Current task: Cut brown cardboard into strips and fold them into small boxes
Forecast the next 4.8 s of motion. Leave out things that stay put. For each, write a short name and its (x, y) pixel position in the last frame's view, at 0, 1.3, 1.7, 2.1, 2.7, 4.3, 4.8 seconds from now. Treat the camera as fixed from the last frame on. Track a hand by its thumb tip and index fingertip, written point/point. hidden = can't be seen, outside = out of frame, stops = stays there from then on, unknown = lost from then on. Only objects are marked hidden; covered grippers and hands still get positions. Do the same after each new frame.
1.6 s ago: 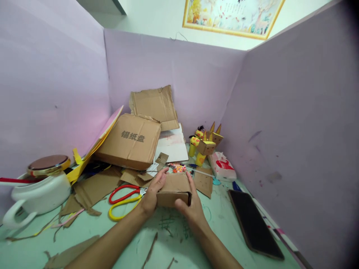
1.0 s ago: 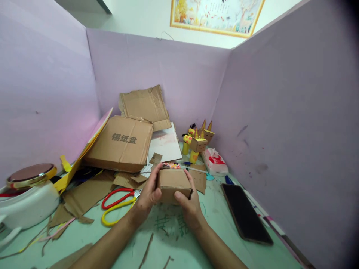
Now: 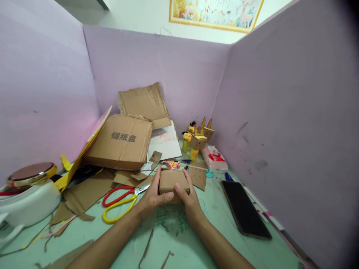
scissors with red and yellow handles: (127, 197) (127, 197) (127, 197) (127, 197) (127, 197) (107, 186) (152, 181)
plain creased cardboard strip: (173, 182) (171, 183) (163, 185) (164, 185) (169, 182) (180, 173) (189, 167)
left hand: (173, 192)/(161, 166) (168, 196)/(160, 165) (156, 175)/(153, 167) (154, 178)/(153, 171) (158, 179)/(156, 181) (101, 192)/(105, 177) (155, 184)/(159, 168)
right hand: (177, 185)/(184, 170) (172, 193)/(182, 169) (167, 201)/(175, 171) (178, 198)/(175, 170) (181, 183)/(185, 166) (186, 170)/(188, 162) (196, 166)/(199, 157)

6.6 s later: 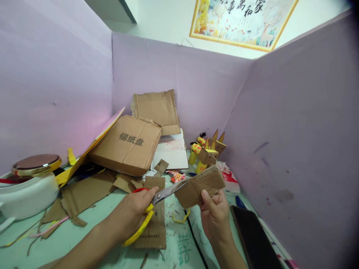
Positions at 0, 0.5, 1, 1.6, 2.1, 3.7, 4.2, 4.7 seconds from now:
scissors with red and yellow handles: (150, 204) (151, 205) (154, 205) (156, 208) (160, 202) (161, 205) (162, 208) (165, 208)
plain creased cardboard strip: (200, 186) (194, 193) (192, 195) (193, 195) (194, 194) (192, 201) (195, 200) (193, 201)
thin cardboard sliver: hidden hidden hidden hidden hidden (163, 198) (166, 198) (169, 203)
left hand: (144, 210)/(160, 192) (145, 207)/(158, 191) (146, 207)/(161, 185) (147, 208)/(163, 186) (153, 200)/(169, 183) (158, 205)/(171, 186) (164, 207)/(171, 191) unknown
right hand: (205, 190)/(210, 179) (197, 196)/(200, 186) (191, 200)/(196, 190) (191, 200)/(200, 186) (189, 198)/(196, 184) (201, 204)/(196, 183) (204, 193)/(203, 180) (204, 191)/(203, 180)

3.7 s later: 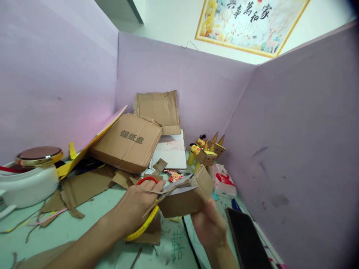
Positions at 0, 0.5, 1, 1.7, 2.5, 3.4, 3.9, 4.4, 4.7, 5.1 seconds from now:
scissors with red and yellow handles: (158, 200) (159, 202) (162, 202) (167, 204) (173, 202) (171, 201) (170, 200) (134, 169) (137, 179) (142, 183)
plain creased cardboard strip: (188, 197) (191, 197) (189, 198) (187, 205) (190, 206) (188, 216) (182, 228) (183, 223) (181, 217) (181, 216)
thin cardboard sliver: (160, 194) (163, 194) (165, 199) (164, 208) (167, 219) (170, 212) (176, 208) (145, 174) (146, 174) (133, 181)
right hand: (197, 200)/(193, 181) (200, 190)/(200, 178) (201, 189)/(200, 179) (196, 192)/(198, 179) (202, 192)/(200, 179) (202, 188)/(200, 181) (195, 186)/(195, 183) (198, 185)/(195, 185) (200, 185)/(198, 183) (201, 185)/(200, 185)

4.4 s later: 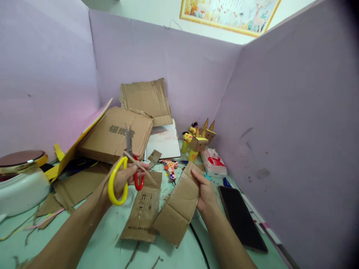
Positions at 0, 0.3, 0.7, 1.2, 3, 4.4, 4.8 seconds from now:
scissors with red and yellow handles: (127, 163) (131, 172) (137, 175) (147, 183) (116, 162) (124, 166) (129, 171)
plain creased cardboard strip: (179, 205) (178, 200) (178, 200) (168, 211) (125, 183) (141, 184) (141, 175)
printed cardboard strip: (144, 207) (144, 207) (144, 207) (144, 207) (144, 207) (175, 194) (169, 200)
thin cardboard sliver: (139, 166) (140, 166) (127, 178) (108, 196) stops
left hand: (143, 164)/(137, 157) (147, 169)/(145, 166) (149, 170)/(148, 166) (163, 187)/(158, 179) (126, 170)/(127, 162) (139, 170)/(135, 160) (141, 171)/(139, 165)
right hand: (191, 170)/(188, 170) (193, 170)/(191, 169) (194, 170)/(193, 170) (182, 173)/(174, 172) (163, 193)/(165, 197) (188, 173)/(192, 175) (180, 177)/(183, 180)

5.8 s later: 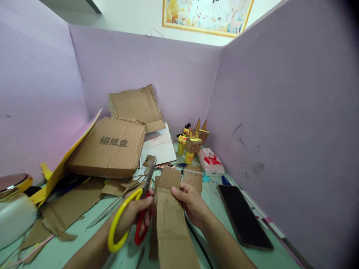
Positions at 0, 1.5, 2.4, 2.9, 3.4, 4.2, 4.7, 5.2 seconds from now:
scissors with red and yellow handles: (139, 200) (137, 199) (122, 204) (90, 222) stops
plain creased cardboard strip: (171, 217) (192, 207) (187, 214) (183, 214) (187, 207) (171, 222) stops
printed cardboard strip: (154, 224) (154, 224) (154, 224) (157, 232) (138, 217) (153, 195) (159, 181) (164, 177)
left hand: (155, 196)/(154, 195) (146, 199)/(145, 197) (130, 206)/(129, 197) (157, 202)/(157, 191) (141, 185)/(142, 189) (141, 181)/(137, 185) (141, 181)/(137, 181) (153, 188)/(151, 187)
right hand: (171, 189)/(167, 188) (187, 182)/(185, 186) (179, 187)/(178, 192) (175, 187)/(174, 188) (183, 178)/(182, 178) (181, 180)/(173, 176) (169, 191)/(171, 187) (179, 177)/(173, 179)

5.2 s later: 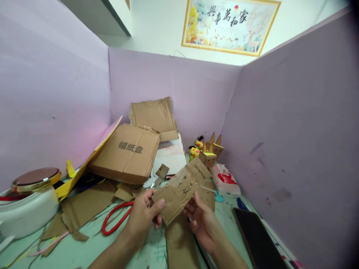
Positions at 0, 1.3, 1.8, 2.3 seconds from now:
scissors with red and yellow handles: (128, 209) (131, 202) (148, 194) (160, 210)
printed cardboard strip: (181, 190) (205, 188) (204, 187) (208, 185)
left hand: (168, 199)/(164, 198) (122, 218)/(129, 197) (154, 191)/(159, 184) (152, 223)/(165, 195)
right hand: (193, 191)/(186, 192) (207, 187)/(203, 180) (208, 188)/(205, 180) (212, 188)/(209, 178)

